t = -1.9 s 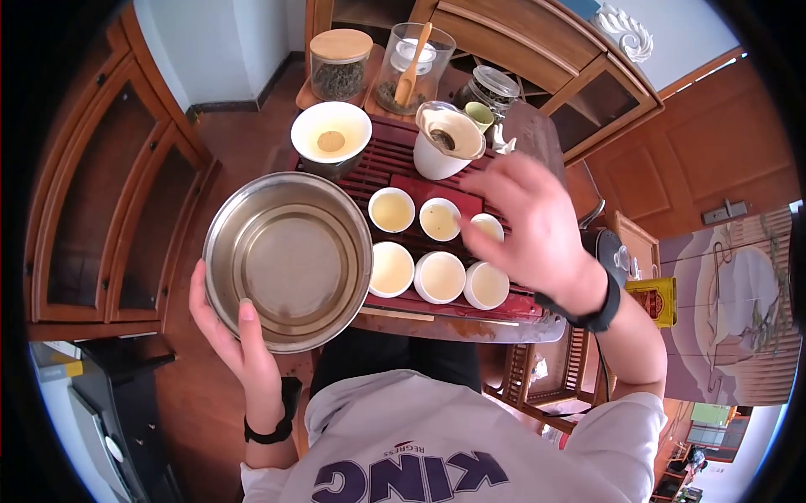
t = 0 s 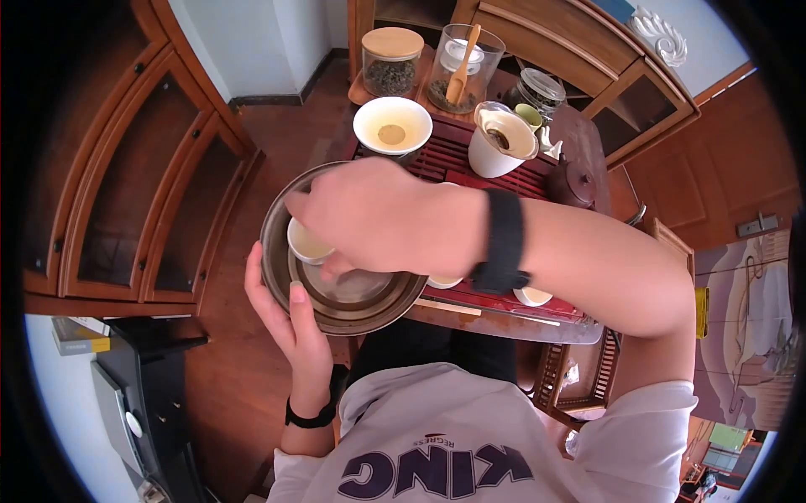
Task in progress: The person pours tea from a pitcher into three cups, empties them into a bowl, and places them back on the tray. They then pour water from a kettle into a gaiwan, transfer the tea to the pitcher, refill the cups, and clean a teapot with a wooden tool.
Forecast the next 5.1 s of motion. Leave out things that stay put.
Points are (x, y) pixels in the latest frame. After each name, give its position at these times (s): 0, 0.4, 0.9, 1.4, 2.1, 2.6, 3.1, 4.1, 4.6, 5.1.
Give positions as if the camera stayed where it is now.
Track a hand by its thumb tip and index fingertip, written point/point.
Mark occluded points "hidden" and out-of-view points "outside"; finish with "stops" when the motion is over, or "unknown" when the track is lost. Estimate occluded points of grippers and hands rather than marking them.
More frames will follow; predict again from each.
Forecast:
white teacup: (443, 279) (443, 279) (436, 265) (470, 263) (346, 281) (358, 280) (359, 280) (356, 286) stops
white teacup: (533, 294) (533, 294) (533, 294) (533, 294) (533, 294) (533, 294) (541, 284) (397, 239) (390, 232) (386, 234)
right hand: (340, 262)/(325, 219) (487, 284)/(489, 237) (437, 284)/(456, 255) (478, 286)/(484, 236) (336, 312)/(366, 247) (536, 298)/(560, 256) (524, 304)/(536, 243) (392, 248)/(369, 217) (379, 172)/(384, 76) (364, 160)/(377, 99)

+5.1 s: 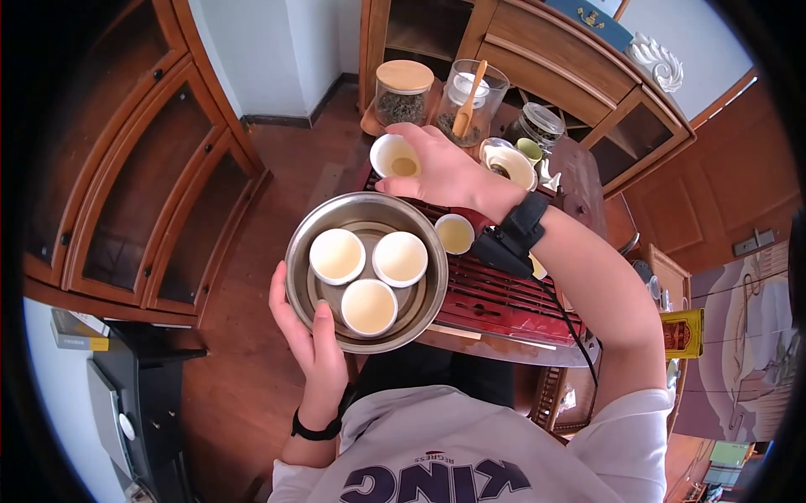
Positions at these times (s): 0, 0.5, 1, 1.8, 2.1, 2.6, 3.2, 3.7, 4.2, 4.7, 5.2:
stainless steel bowl: (366, 272) (366, 273) (365, 272) (349, 280) (352, 279) (357, 276) stops
white teacup: (399, 259) (400, 258) (399, 259) hidden hidden hidden (391, 262) (391, 263) (392, 264) stops
flared tea pitcher with white interior: (397, 160) (399, 160) (402, 158) (373, 263) (380, 283) (418, 225) (404, 232) (395, 237) (367, 218) (302, 202) (293, 201)
left hand: (317, 304)/(285, 261) (369, 344)/(282, 267) (392, 343)/(300, 274) (388, 338)/(296, 271) unknown
right hand: (378, 190)/(391, 132) (401, 192)/(387, 136) (404, 187)/(392, 133) (411, 289)/(344, 231) (426, 309)/(343, 264) (460, 246)/(384, 203) (453, 248)/(372, 210) (438, 238)/(374, 212) (409, 227)/(355, 206) (326, 225)/(309, 200) (311, 221)/(295, 195)

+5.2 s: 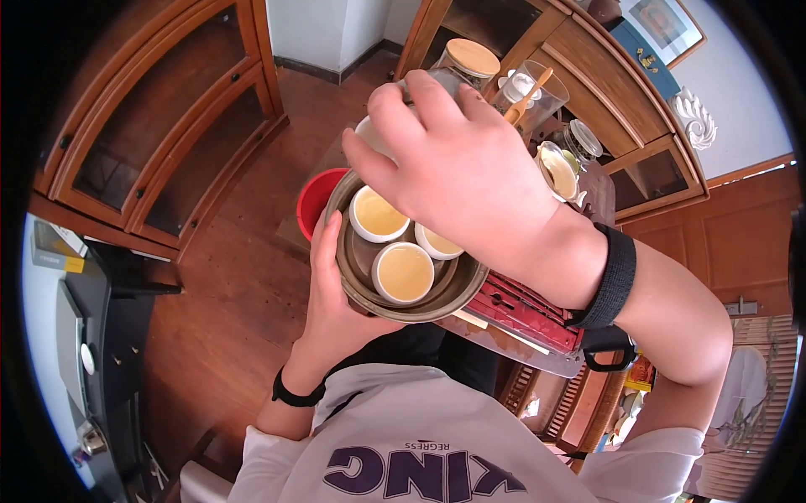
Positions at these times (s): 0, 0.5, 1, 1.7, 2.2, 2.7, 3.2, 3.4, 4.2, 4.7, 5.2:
stainless steel bowl: (405, 239) (405, 237) (407, 236) (409, 235) (402, 235) (398, 234) (390, 234) (388, 238) (569, 346) (574, 361) (604, 341)
white teacup: (380, 213) (380, 212) (380, 212) (379, 211) (375, 212) (372, 211) (364, 215) (358, 217) (560, 315) (571, 332) (601, 310)
white teacup: (403, 272) (402, 273) (403, 273) (403, 273) (399, 273) (394, 272) (392, 275) (391, 283) (552, 379) (557, 385) (587, 371)
white teacup: (438, 239) (439, 234) (441, 233) (445, 231) (442, 231) (438, 231) (430, 227) (433, 229) (600, 354) (599, 370) (628, 349)
flared tea pitcher with white interior: (378, 136) (458, 173) (510, 155) (498, 158) (472, 118) (463, 129) (478, 138) stops
right hand: (382, 165)/(373, 131) (476, 199)/(431, 167) (525, 174)/(476, 138) (520, 184)/(471, 124) (462, 129)/(476, 91) (454, 161)/(473, 108) (501, 154)/(529, 96) (554, 225)/(576, 170) (597, 405)/(586, 347) (574, 414)/(574, 377) (617, 402)/(606, 364)

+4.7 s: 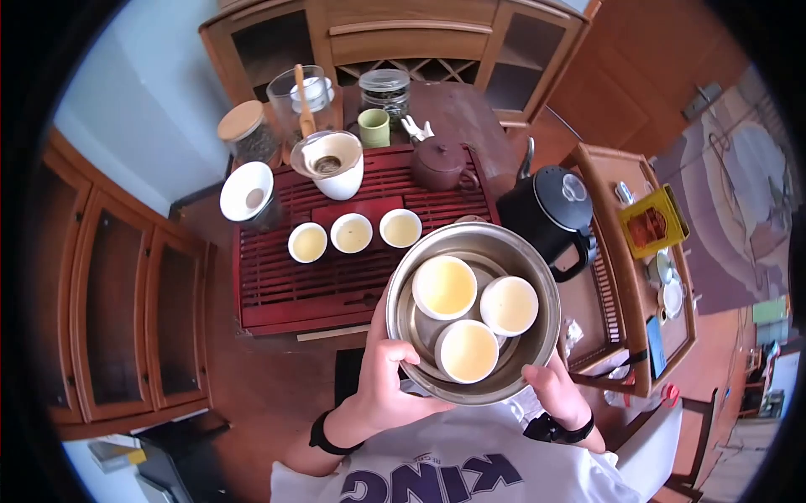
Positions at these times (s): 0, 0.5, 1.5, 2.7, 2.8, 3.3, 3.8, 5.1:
stainless steel bowl: (472, 313) (499, 267) (461, 75) (457, 91) (452, 89) stops
white teacup: (445, 287) (465, 237) (451, 72) (447, 93) stops
white teacup: (467, 351) (502, 313) (479, 77) (475, 95) stops
white teacup: (509, 306) (535, 259) (465, 68) (459, 83) stops
left hand: (467, 396)/(418, 353) (434, 367)/(362, 271) (283, 292)/(279, 303) (287, 291)/(282, 299) (289, 289)/(283, 299) (290, 278)/(285, 291) (287, 274)/(284, 283) (296, 273)/(272, 249)
right hand: (521, 367)/(515, 317) (567, 326)/(539, 282) (467, 72)/(468, 82) (471, 93)/(470, 97) (479, 112)/(471, 97) (503, 233)/(516, 189) (435, 281)/(434, 263) (424, 270)/(446, 213)

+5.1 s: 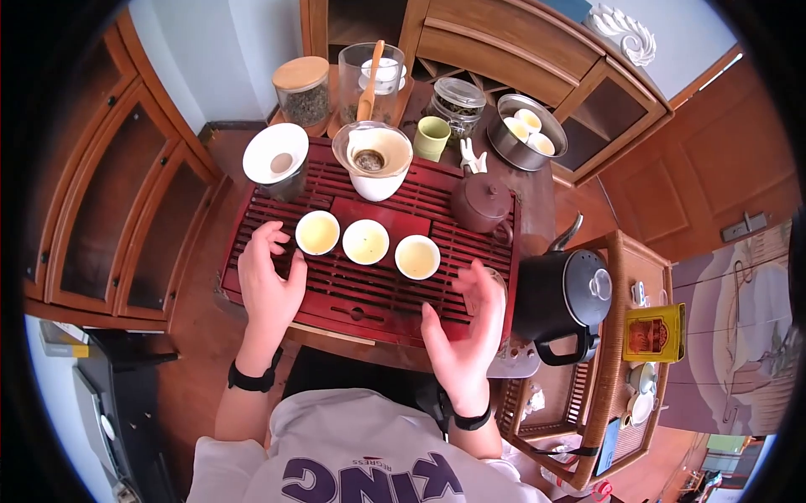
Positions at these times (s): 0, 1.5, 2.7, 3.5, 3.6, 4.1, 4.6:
small dark teacup with white interior: (417, 257) (415, 143) (375, 144) (416, 260) stops
left hand: (296, 255)/(280, 223) (298, 255)/(285, 231) (296, 254)/(285, 233) (306, 262)/(281, 217) (308, 263)/(286, 215) (329, 271)/(306, 204) (319, 254)/(305, 192)
right hand: (426, 310)/(472, 264) (390, 168)/(417, 124) (403, 149)/(361, 115) (396, 280)/(426, 239) (392, 282)/(423, 243) (407, 297)/(455, 250) (407, 297)/(450, 256)

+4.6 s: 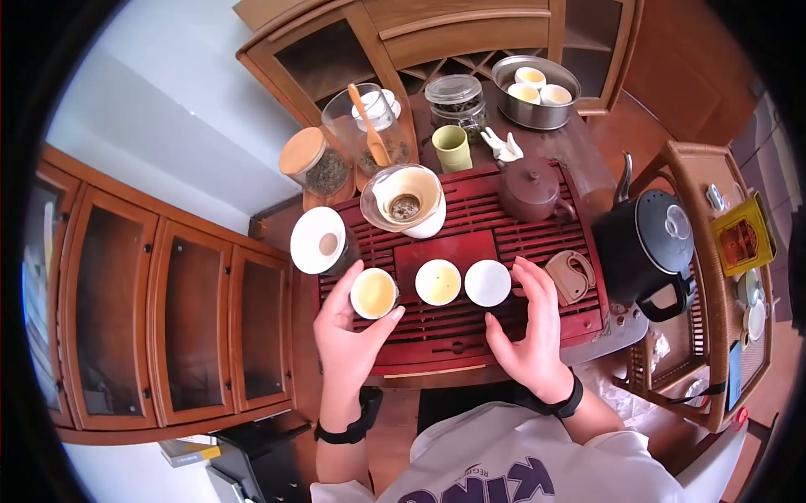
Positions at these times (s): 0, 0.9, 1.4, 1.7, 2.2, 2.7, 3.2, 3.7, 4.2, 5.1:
small dark teacup with white interior: (374, 293) (363, 187) (382, 181) (380, 209) (381, 296) stops
small dark teacup with white interior: (437, 282) (437, 282) (437, 282) (437, 282) (437, 282) (437, 282) (440, 286) (360, 216) (362, 191) (385, 257)
left hand: (398, 312)/(360, 262) (369, 210)/(350, 160) (363, 202)/(381, 153) (366, 231)/(386, 191) (397, 314)/(371, 276) (420, 322)/(395, 264) (447, 308)/(435, 264) (393, 236)/(357, 188) (378, 212)/(359, 165) (410, 279)/(375, 230)

